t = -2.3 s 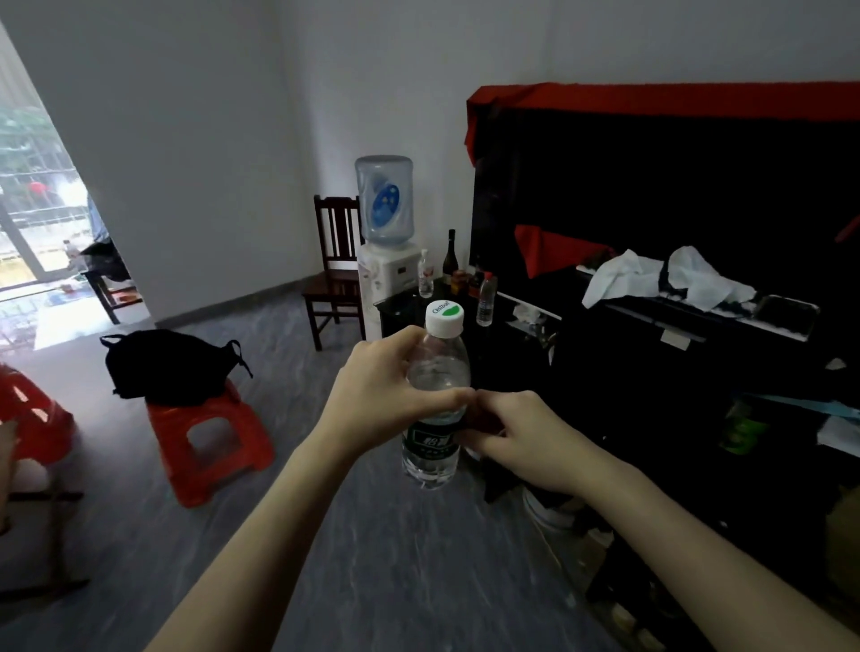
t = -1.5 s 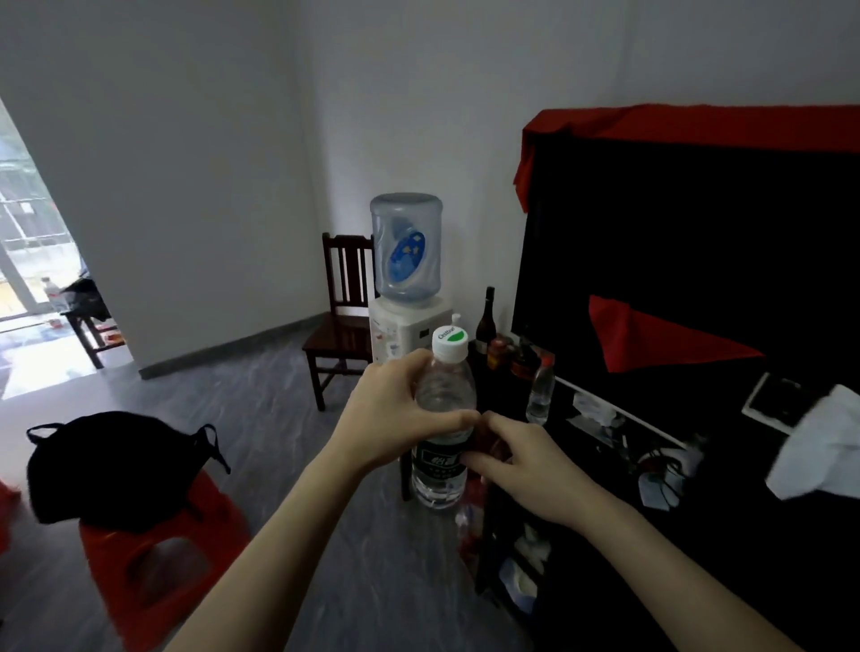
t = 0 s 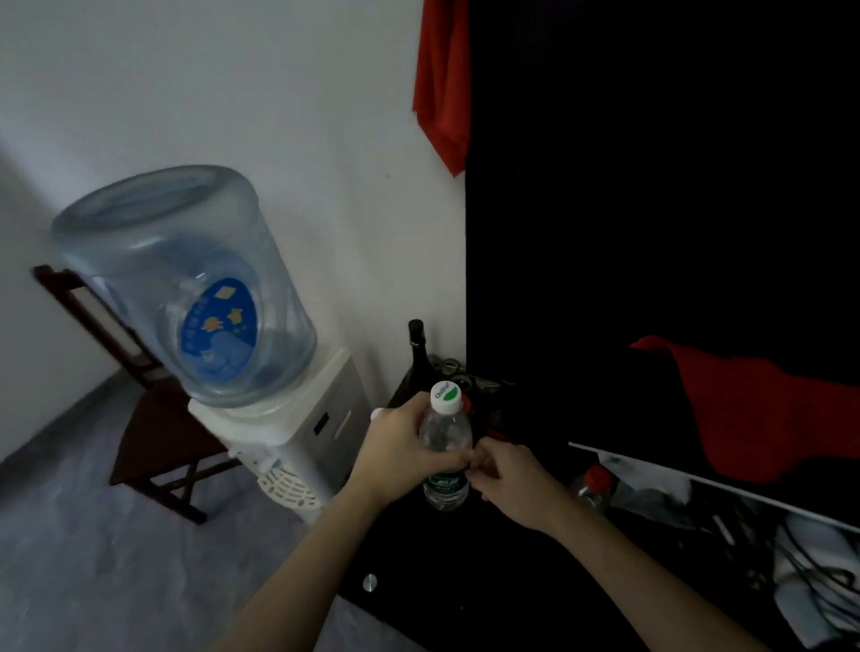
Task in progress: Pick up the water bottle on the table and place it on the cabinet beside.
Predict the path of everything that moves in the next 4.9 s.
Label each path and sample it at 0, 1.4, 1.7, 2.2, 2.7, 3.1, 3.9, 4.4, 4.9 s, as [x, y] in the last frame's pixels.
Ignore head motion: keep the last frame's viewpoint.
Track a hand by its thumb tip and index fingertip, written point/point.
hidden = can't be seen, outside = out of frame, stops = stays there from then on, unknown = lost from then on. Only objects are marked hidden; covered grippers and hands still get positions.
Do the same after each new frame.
water bottle with dark green label and white-green cap: [446, 449] [459, 467] [458, 472] [458, 472] hidden hidden hidden hidden hidden
left hand: [472, 454]/[450, 415] [469, 494]/[467, 443] [421, 450]/[427, 430] [551, 380]/[558, 342] [848, 606]/[852, 524] unknown
right hand: [467, 471]/[474, 477] [473, 487]/[470, 495] [491, 464]/[490, 470] [670, 402]/[671, 404] outside unknown

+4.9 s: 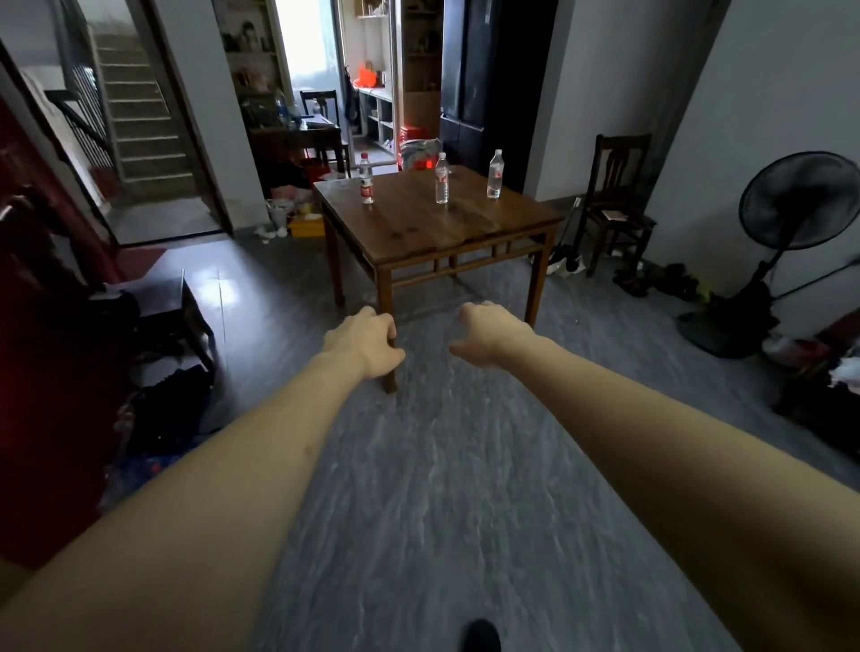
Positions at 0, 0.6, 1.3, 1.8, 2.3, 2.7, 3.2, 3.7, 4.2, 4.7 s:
water bottle with red cap and red label: [365, 180] [365, 180] [365, 180] [365, 180] [365, 180] [365, 180] [365, 180] [365, 179] [368, 157] [386, 130]
left hand: [403, 350]/[393, 336] [438, 255]/[431, 247] [386, 208]/[380, 206] [387, 195]/[383, 194] [393, 181]/[387, 182] [376, 180]/[370, 181] [366, 184]/[360, 180] [374, 180]/[357, 174] [375, 154]/[369, 153] [396, 128]/[384, 122]
right hand: [449, 343]/[462, 319] [467, 246]/[473, 238] [417, 198]/[422, 193] [417, 184]/[419, 181] [417, 174]/[417, 170] [402, 174]/[400, 171] [383, 173]/[382, 172] [380, 187]/[379, 186] [383, 175]/[379, 174] [393, 145]/[395, 143]

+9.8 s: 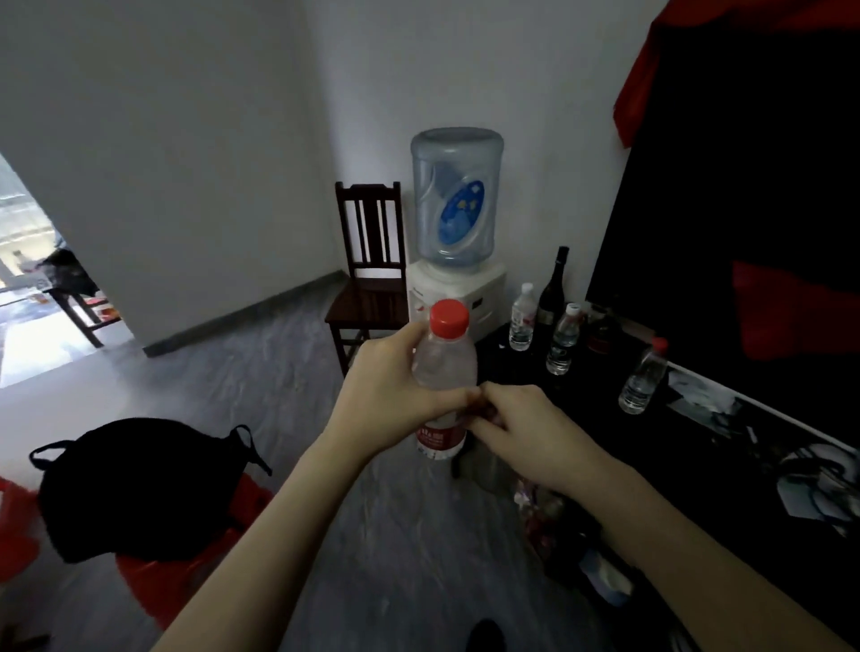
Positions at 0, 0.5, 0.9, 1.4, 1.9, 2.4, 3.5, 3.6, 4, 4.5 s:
water bottle with red cap and red label: [443, 382] [487, 285] [492, 293] [489, 317] [502, 342] [497, 342] [497, 348] [497, 348] [497, 348] hidden
left hand: [480, 392]/[452, 349] [508, 289]/[496, 260] [503, 292]/[499, 272] [493, 312]/[496, 299] [507, 330]/[508, 324] [498, 336]/[506, 324] [594, 265]/[603, 250] [608, 267]/[618, 254] [669, 282]/[688, 275] [747, 364]/[767, 369]
right hand: [464, 420]/[472, 424] [496, 308]/[503, 313] [493, 309]/[496, 315] [488, 324]/[491, 332] [499, 350]/[499, 348] [494, 354]/[492, 354] [628, 269]/[633, 276] [661, 272]/[667, 282] [761, 318]/[771, 327] [824, 430]/[844, 457]

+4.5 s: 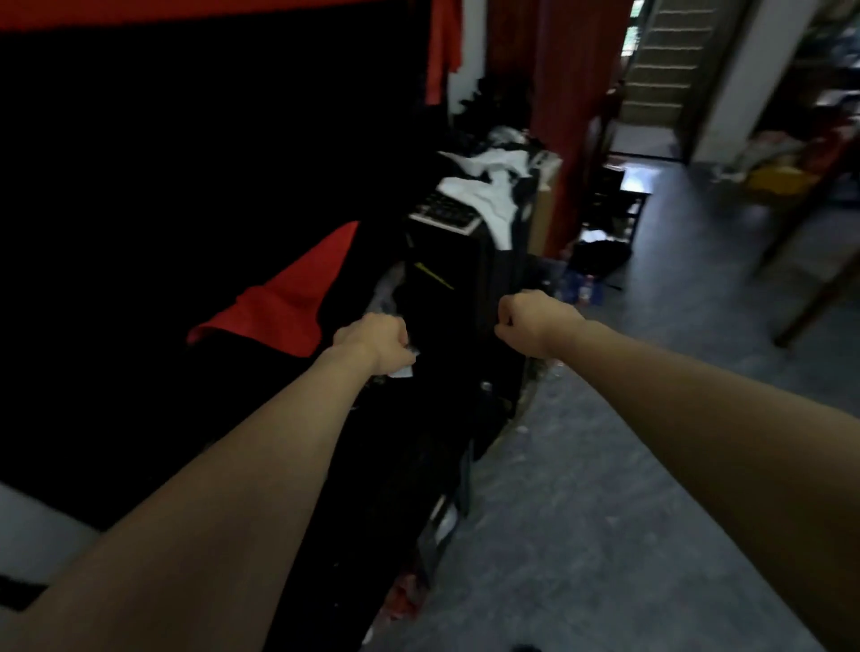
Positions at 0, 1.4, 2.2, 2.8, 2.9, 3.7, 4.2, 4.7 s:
left hand: [410, 354]/[402, 343] outside outside outside outside outside outside outside
right hand: [495, 326]/[505, 324] outside outside outside outside outside outside outside

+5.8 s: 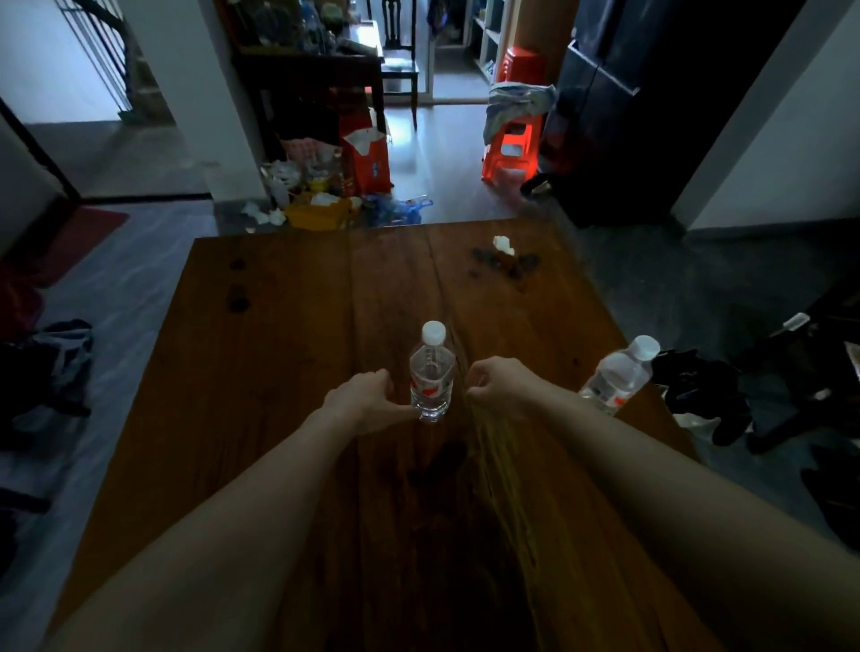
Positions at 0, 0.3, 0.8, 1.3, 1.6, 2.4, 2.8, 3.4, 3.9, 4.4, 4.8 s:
clear water bottle with white cap and red-white label: [431, 374] [433, 372] [432, 383] [463, 377] [468, 364] [134, 646] hidden hidden hidden hidden hidden
left hand: [422, 411]/[391, 389] [456, 385]/[416, 339] [452, 389]/[427, 352] [497, 380]/[462, 330] [499, 370]/[468, 310] [191, 637]/[77, 589] unknown
right hand: [468, 389]/[465, 380] [467, 387]/[463, 385] [479, 400]/[475, 393] [482, 407]/[479, 401] [484, 396]/[486, 398] [220, 626]/[239, 614] unknown

